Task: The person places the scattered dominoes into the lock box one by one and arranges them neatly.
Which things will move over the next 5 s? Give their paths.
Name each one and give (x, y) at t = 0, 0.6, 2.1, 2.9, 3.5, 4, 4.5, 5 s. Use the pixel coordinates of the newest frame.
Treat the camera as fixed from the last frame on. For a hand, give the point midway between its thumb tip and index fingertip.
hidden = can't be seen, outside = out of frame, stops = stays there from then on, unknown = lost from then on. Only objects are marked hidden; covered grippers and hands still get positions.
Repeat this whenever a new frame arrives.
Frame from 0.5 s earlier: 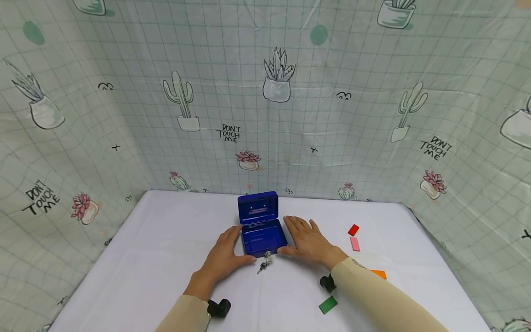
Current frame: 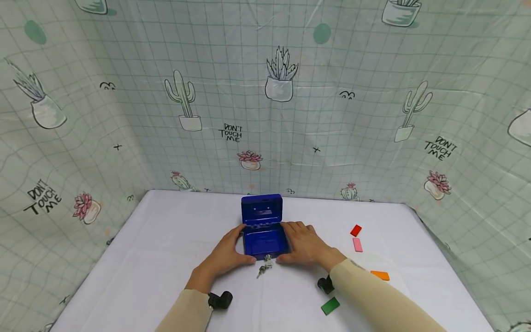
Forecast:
blue metal lock box with keys: (265, 232) (269, 249) (264, 245) stops
yellow domino: (323, 252) (323, 252) (314, 259) (314, 256) (314, 256) (310, 250) (300, 246) (275, 248)
left hand: (253, 239) (258, 255) stops
right hand: (281, 239) (287, 259) (315, 260) (318, 255) (316, 254) (313, 250) (304, 245) (280, 248)

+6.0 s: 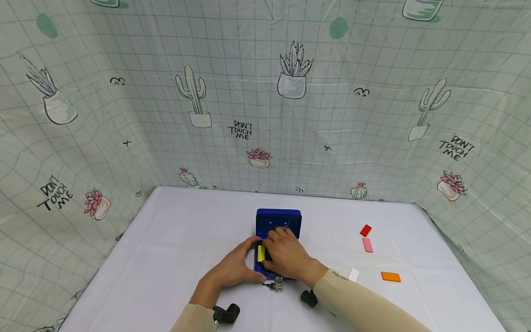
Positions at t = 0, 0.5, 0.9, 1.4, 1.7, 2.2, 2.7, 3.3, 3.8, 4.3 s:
green domino: (340, 307) (340, 307) (340, 307) (340, 307) (340, 307) (340, 307) (340, 307) (340, 307) (340, 305) (333, 289)
right hand: (265, 252) (264, 254) (264, 254) (264, 255) (263, 254) (267, 249) (293, 250) (336, 280) (339, 306) (332, 288)

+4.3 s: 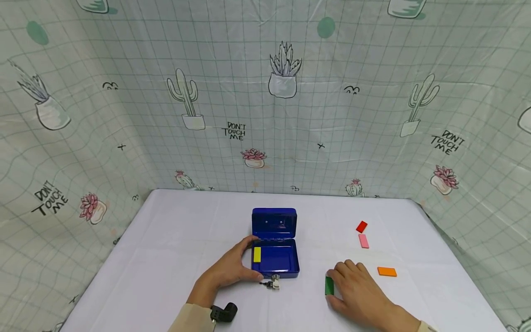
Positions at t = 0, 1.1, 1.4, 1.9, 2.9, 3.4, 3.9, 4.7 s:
green domino: (329, 285) (316, 257) (298, 249) (273, 251) (264, 254) stops
right hand: (329, 284) (318, 256) (302, 249) (276, 249) (268, 254) (267, 254) (268, 254) (290, 248)

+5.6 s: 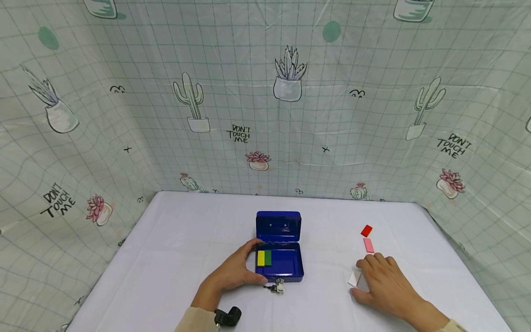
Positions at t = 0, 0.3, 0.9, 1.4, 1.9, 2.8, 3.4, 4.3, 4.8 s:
white domino: (354, 277) (354, 276) (351, 272) (338, 260) (317, 250) (278, 253) (275, 256) stops
right hand: (354, 276) (357, 277) (354, 272) (342, 259) (321, 250) (284, 252) (280, 254) stops

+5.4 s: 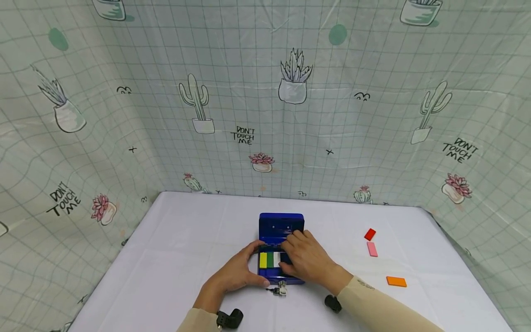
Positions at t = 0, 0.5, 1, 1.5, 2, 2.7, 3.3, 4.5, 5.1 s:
orange domino: (397, 281) (397, 281) (399, 283) (402, 284) (405, 285) (398, 282) (391, 277) (345, 252) (327, 248)
right hand: (284, 253) (314, 249) (363, 264) (388, 282) (406, 285) (400, 284) (391, 275) (349, 251) (332, 247)

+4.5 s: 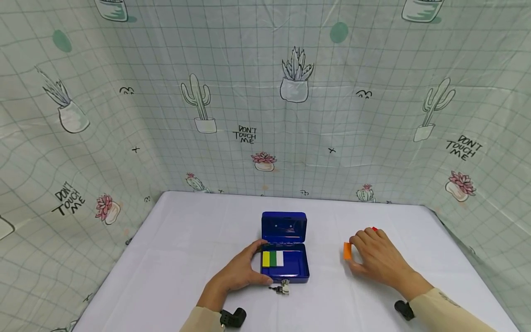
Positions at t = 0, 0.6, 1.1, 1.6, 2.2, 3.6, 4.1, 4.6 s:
orange domino: (348, 251) (330, 247) (315, 248) (291, 255) (287, 257) stops
right hand: (352, 249) (335, 246) (319, 246) (296, 253) (293, 256) (293, 255) (324, 246) (364, 244)

